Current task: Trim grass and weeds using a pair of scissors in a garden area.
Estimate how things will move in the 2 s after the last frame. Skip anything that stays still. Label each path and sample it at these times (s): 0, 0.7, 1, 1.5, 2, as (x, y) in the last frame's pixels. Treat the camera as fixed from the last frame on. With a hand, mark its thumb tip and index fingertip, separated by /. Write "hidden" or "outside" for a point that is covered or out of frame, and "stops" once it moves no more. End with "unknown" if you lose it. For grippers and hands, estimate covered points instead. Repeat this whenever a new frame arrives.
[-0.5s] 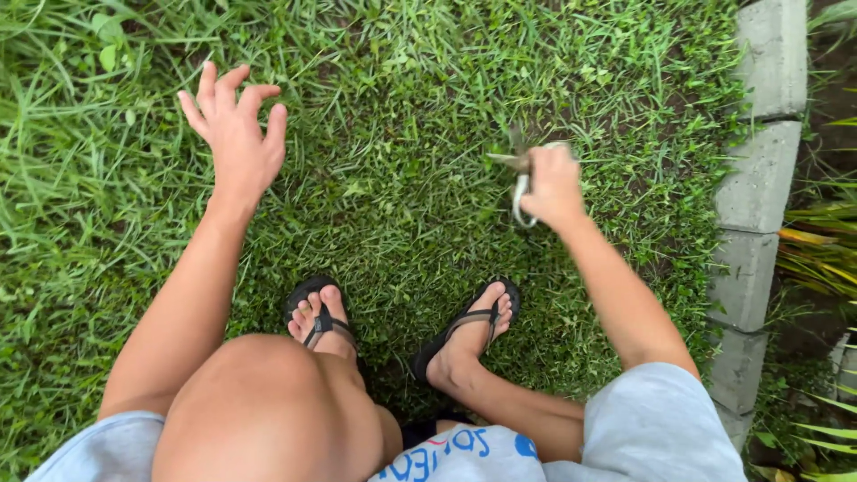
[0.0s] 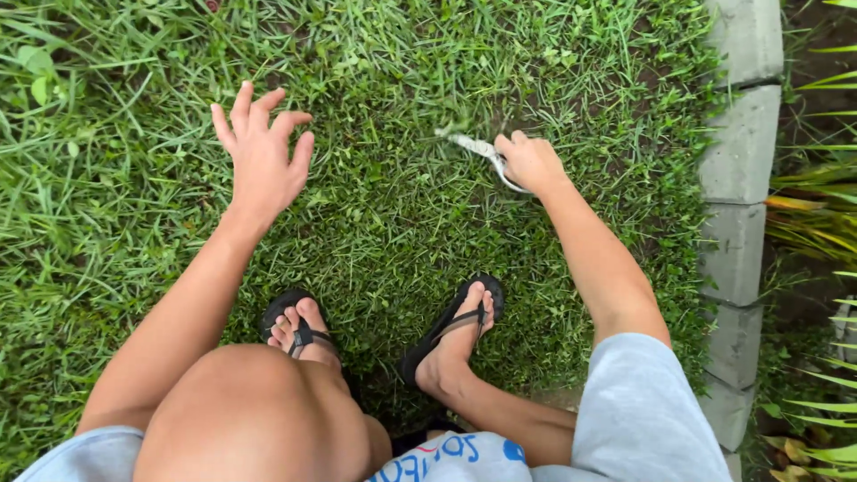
white-handled scissors: (493, 153) (464, 137) (484, 107) (463, 79) (433, 36)
left hand: (311, 140)/(305, 124) (304, 143)/(299, 130) (304, 143)/(300, 129) (296, 135)/(290, 119) (279, 128)/(273, 114)
right hand: (498, 171)/(501, 149) (474, 147)/(470, 134) (482, 139)/(496, 99) (467, 96)/(482, 71) (425, 67)/(452, 38)

